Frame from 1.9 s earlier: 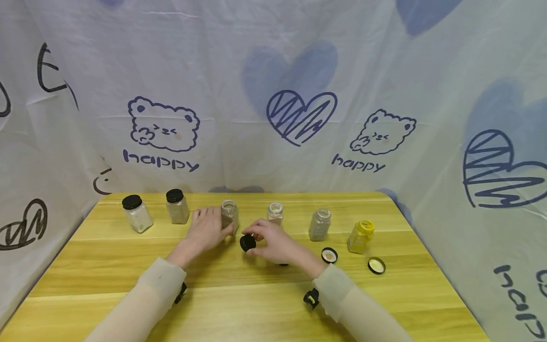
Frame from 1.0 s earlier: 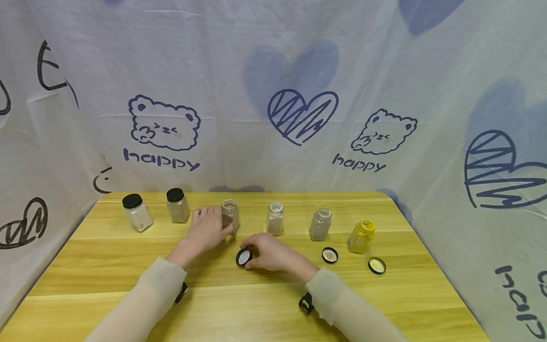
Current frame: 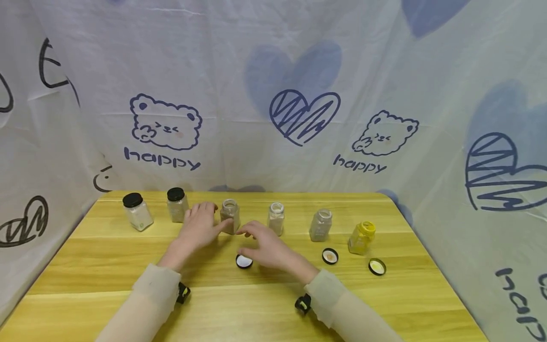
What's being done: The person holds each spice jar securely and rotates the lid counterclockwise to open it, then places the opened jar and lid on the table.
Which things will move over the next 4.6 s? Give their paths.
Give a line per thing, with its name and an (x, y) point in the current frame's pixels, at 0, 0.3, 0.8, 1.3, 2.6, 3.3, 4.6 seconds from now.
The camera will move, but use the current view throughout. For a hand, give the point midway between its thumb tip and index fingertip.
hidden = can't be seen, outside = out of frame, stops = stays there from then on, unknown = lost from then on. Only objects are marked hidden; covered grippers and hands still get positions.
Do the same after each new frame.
glass jar of brown spice: (178, 209) (178, 209) (178, 209) (180, 209) (185, 229) (187, 235) (189, 236)
black jar lid with white liner: (175, 194) (175, 194) (175, 194) (175, 194) (182, 212) (183, 217) (184, 216)
left hand: (225, 211) (205, 199) (177, 197) (178, 204) (183, 223) (186, 227) (184, 230)
right hand: (237, 238) (233, 220) (216, 202) (195, 196) (184, 209) stops

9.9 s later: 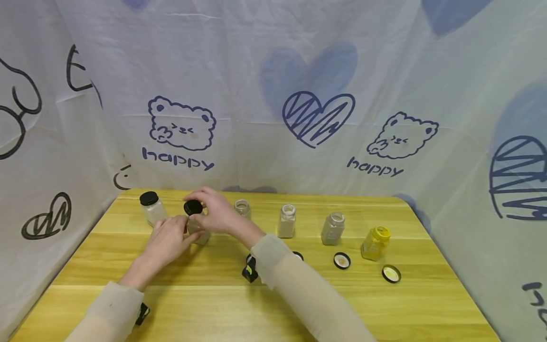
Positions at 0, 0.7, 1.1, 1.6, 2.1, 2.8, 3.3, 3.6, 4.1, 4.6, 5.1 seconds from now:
black jar lid with white liner: (193, 207) (203, 217) (208, 230) (211, 250) (210, 262) stops
left hand: (199, 227) (198, 228) (198, 228) (199, 228) (199, 228) (199, 227) (189, 215) (161, 203) (149, 203) (155, 208) (158, 214)
right hand: (190, 206) (202, 214) (209, 227) (210, 246) (209, 256) (211, 260) (211, 240) (212, 219) (202, 197) (191, 194) (176, 198)

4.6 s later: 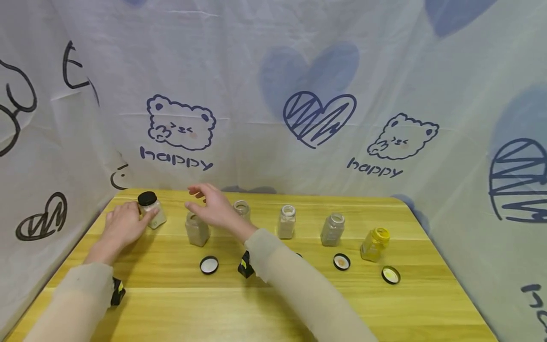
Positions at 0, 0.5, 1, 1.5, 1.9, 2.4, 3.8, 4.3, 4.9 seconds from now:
glass jar of white spice: (155, 215) (157, 221) (162, 229) (162, 233) (163, 233) (164, 236) stops
black jar lid with white liner: (147, 199) (151, 205) (156, 212) stops
left hand: (153, 208) (156, 215) (163, 223) stops
right hand: (190, 194) (175, 198) (164, 210) (159, 212) (160, 213) (153, 214) (155, 210) (153, 216) (156, 211)

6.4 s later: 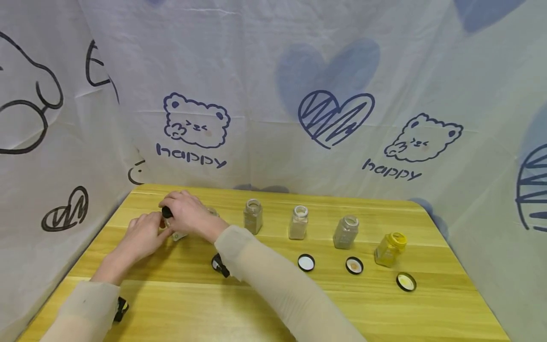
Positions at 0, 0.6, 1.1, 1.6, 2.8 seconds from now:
glass jar of white spice: (177, 234) (177, 234) (176, 231) (176, 230) (176, 222)
black jar lid with white liner: (168, 212) (167, 212) (167, 210) (174, 211) (181, 254)
right hand: (168, 209) (169, 210) (168, 210) (175, 208) (182, 249)

